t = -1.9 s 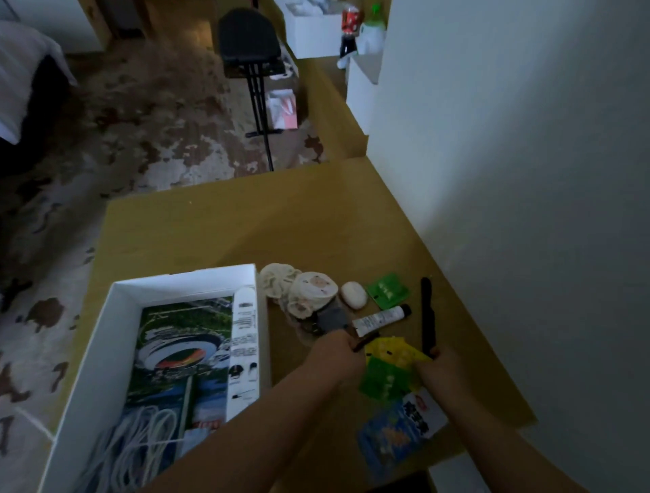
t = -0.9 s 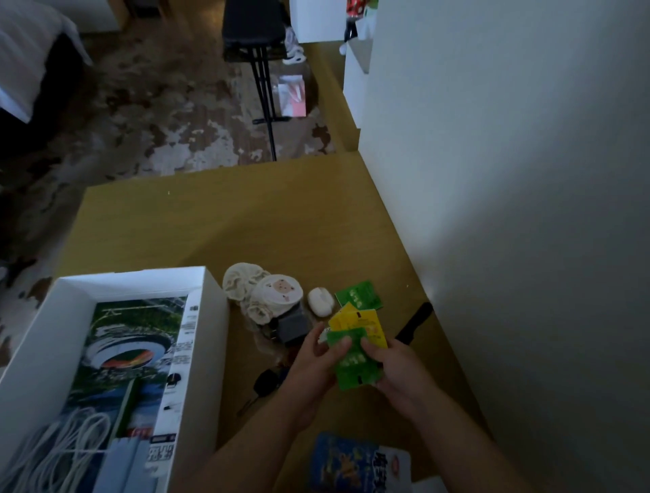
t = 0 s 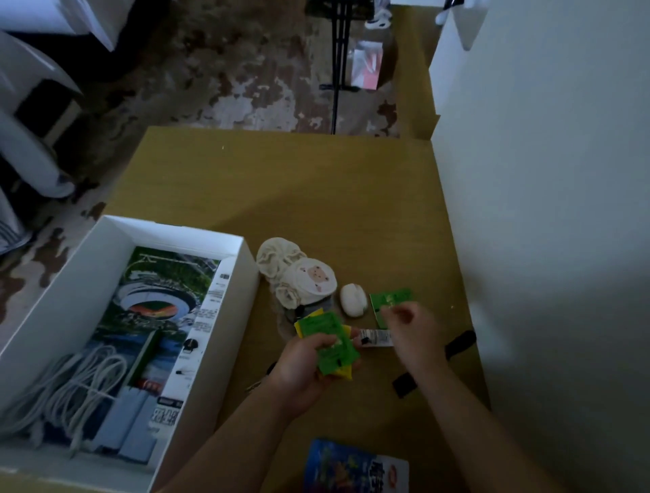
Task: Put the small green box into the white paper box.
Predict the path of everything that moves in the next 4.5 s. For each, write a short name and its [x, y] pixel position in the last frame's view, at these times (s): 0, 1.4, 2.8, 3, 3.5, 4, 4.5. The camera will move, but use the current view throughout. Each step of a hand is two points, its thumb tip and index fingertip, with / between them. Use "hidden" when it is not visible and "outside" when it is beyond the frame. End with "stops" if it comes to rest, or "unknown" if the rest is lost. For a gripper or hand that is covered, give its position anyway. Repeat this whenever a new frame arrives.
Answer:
stack of green and yellow sachets: [327, 343] [226, 332] [58, 318] [106, 337] [153, 355] [160, 365] [167, 352]
green sachet: [391, 305] [269, 316] hidden hidden hidden hidden hidden
left hand: [337, 338]/[357, 332] [265, 284]/[303, 300] [113, 294]/[120, 298] [141, 312]/[139, 322] [187, 328]/[187, 309] [190, 334]/[202, 325] [186, 332]/[194, 323]
right hand: [377, 305]/[385, 306] [278, 317]/[285, 329] [113, 302]/[118, 308] [190, 283]/[201, 271] [214, 302]/[227, 281] [214, 302]/[238, 276] [216, 302]/[235, 282]

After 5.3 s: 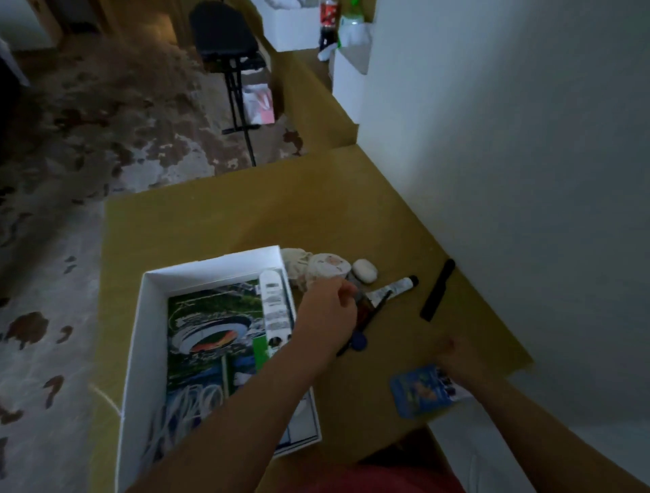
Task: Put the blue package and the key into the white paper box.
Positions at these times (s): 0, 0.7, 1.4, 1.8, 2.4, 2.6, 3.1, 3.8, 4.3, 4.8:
blue snack package: [429, 389] [424, 360] [362, 360] [340, 345] [232, 350] [196, 314] [238, 313] [242, 304] stops
keys with blue fob and red tag: [357, 333] [357, 333] [364, 327] [349, 328] [337, 330] [331, 291] [290, 254] [235, 276] [190, 360] [196, 363]
black pencil: [372, 313] [372, 313] [369, 320] [361, 288] [335, 314] [341, 279] [317, 237] [250, 247] [239, 277] [221, 301]
left hand: [345, 291]/[356, 288] [412, 366]/[407, 363] [353, 361]/[351, 361] [330, 339]/[327, 340] [218, 354]/[226, 349] [182, 324]/[194, 320] [225, 313]/[233, 314] [235, 266]/[264, 277] [188, 352]/[187, 357] [205, 337]/[217, 338]
right hand: [437, 354]/[435, 352] [428, 349]/[432, 346] [374, 319]/[364, 313] [365, 291]/[366, 289] [335, 324]/[333, 326] [334, 294]/[332, 290] [298, 249]/[298, 246] [235, 273]/[231, 272] [233, 291]/[233, 307] [207, 325]/[213, 338]

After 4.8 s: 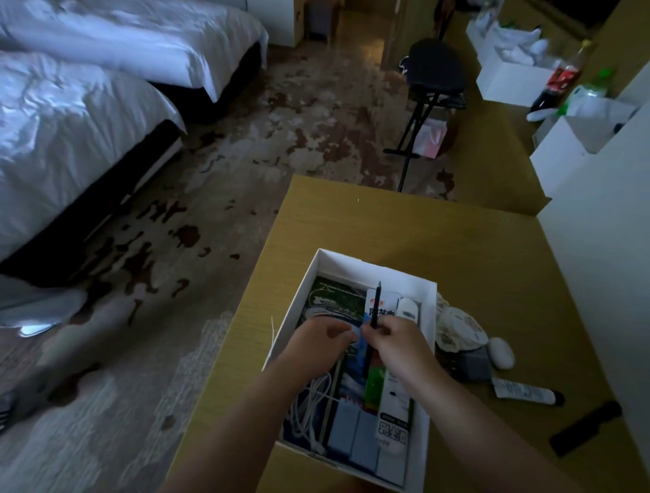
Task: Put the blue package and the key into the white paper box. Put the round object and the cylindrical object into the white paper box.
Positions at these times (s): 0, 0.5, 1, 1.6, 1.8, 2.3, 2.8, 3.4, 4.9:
black pencil: [376, 307] [349, 304] [336, 308] [322, 312] [317, 313] [317, 313] [317, 313] [317, 313] hidden
round white object with frilly fabric: [458, 327] [458, 327] [458, 327] [458, 327] [458, 327] [458, 327] [450, 316] [503, 333] [346, 298]
white tube with black cap: [527, 392] [527, 392] [527, 392] [527, 392] [527, 392] [527, 392] [526, 412] [551, 357] [378, 317]
left hand: [352, 330]/[357, 335] [311, 266]/[320, 259] [303, 281]/[313, 280] [348, 270]/[346, 241] [440, 303]/[446, 281] [474, 383]/[477, 353] [478, 333]/[455, 293] [514, 339]/[496, 334] [335, 291]/[335, 268]
right hand: [359, 321]/[360, 335] [351, 322]/[352, 330] [305, 309]/[304, 321] [403, 308]/[400, 314] [494, 351]/[491, 355] [555, 420]/[551, 401] [545, 429]/[542, 406] [558, 374]/[559, 357] [387, 325]/[387, 317]

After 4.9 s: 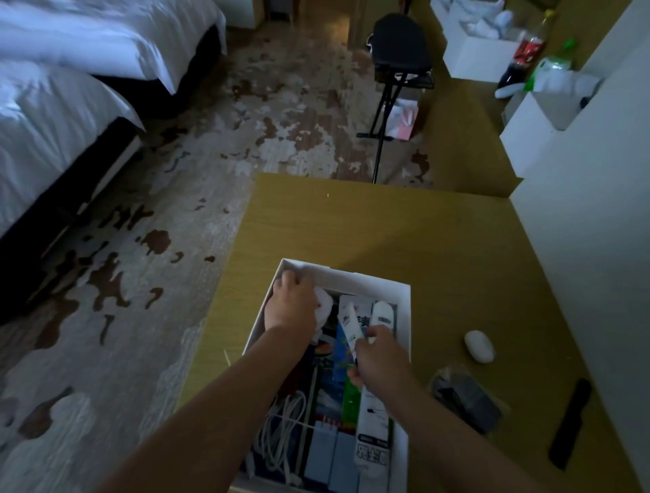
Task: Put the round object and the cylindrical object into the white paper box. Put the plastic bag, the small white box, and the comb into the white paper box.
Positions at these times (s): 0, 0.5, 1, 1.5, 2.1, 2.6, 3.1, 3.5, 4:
round white object with frilly fabric: [318, 308] [315, 314] [318, 313] [300, 315] stops
white tube with black cap: [351, 327] [330, 325] [330, 322] [336, 323] [343, 325] stops
clear plastic bag with dark charger: [467, 401] [467, 401] [467, 401] [467, 401] [467, 401] [476, 409] [471, 409] [473, 402] [419, 378]
small white earbud case: [479, 347] [479, 347] [479, 347] [479, 347] [479, 347] [479, 347] [479, 347] [469, 340] [468, 362]
black comb: [570, 424] [570, 424] [570, 424] [570, 424] [568, 416] [538, 405] [497, 332] [454, 321] [467, 358]
left hand: [305, 302]/[304, 276] [307, 307]/[312, 303] [303, 316]/[299, 306] [344, 298]/[349, 288] [483, 385]/[468, 359] [495, 422]/[450, 366] [490, 426]/[460, 392] [480, 411]/[453, 385] [420, 383]/[403, 361]
right hand: [360, 337]/[361, 327] [328, 343]/[332, 329] [333, 338]/[336, 334] [374, 315]/[367, 322] [568, 423]/[570, 422] [549, 420]/[556, 415] [516, 358]/[518, 344] [461, 343]/[473, 334] [465, 366]/[467, 360]

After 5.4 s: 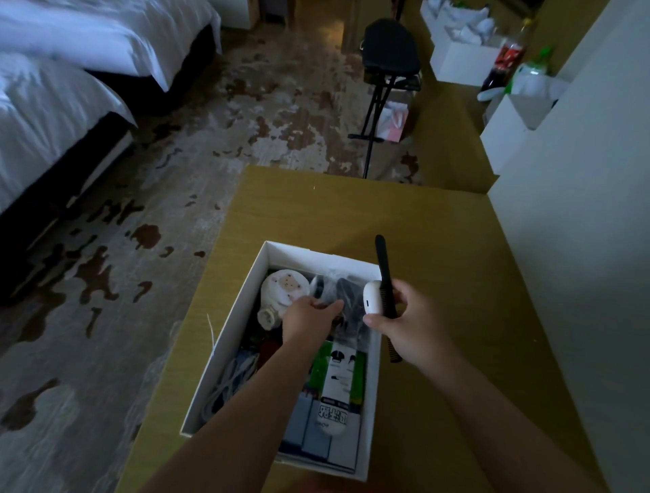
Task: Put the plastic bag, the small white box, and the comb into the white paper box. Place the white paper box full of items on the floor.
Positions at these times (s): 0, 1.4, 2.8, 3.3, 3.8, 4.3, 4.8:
white paper box: [295, 358] [295, 358] [295, 358] [295, 358] [295, 358] [308, 356] [305, 361]
small white earbud case: [373, 299] [312, 356] stops
black comb: [387, 295] [337, 306] [281, 351] [282, 363] [276, 384] stops
left hand: [342, 298]/[329, 311] [311, 347]/[303, 353] [274, 354]/[270, 340] [284, 366]/[275, 354] [257, 342]/[255, 336] [219, 371]/[161, 341] [245, 433]/[220, 416]
right hand: [362, 313]/[382, 275] [350, 314]/[346, 330] [331, 322]/[324, 330] [332, 325]/[324, 329] [328, 322]/[320, 326] [334, 264]/[345, 253] [348, 273]/[361, 271]

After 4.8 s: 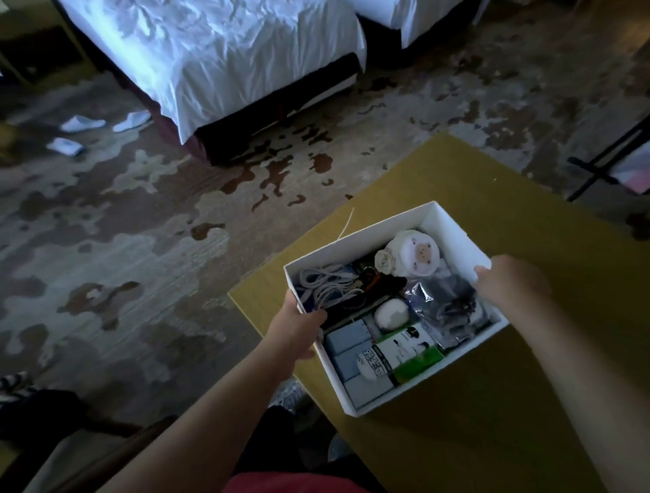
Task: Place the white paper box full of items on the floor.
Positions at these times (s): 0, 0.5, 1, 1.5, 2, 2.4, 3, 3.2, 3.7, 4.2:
white paper box: [391, 305] [357, 290] [275, 208] [144, 152] [9, 140] outside outside outside outside outside
left hand: [321, 312]/[311, 290] [274, 273]/[284, 272] [207, 191]/[215, 186] [64, 160]/[71, 154] outside outside outside outside outside outside
right hand: [481, 263]/[495, 272] [447, 283]/[463, 282] [352, 204]/[366, 210] [205, 127]/[216, 137] [54, 99]/[70, 104] outside outside outside outside outside

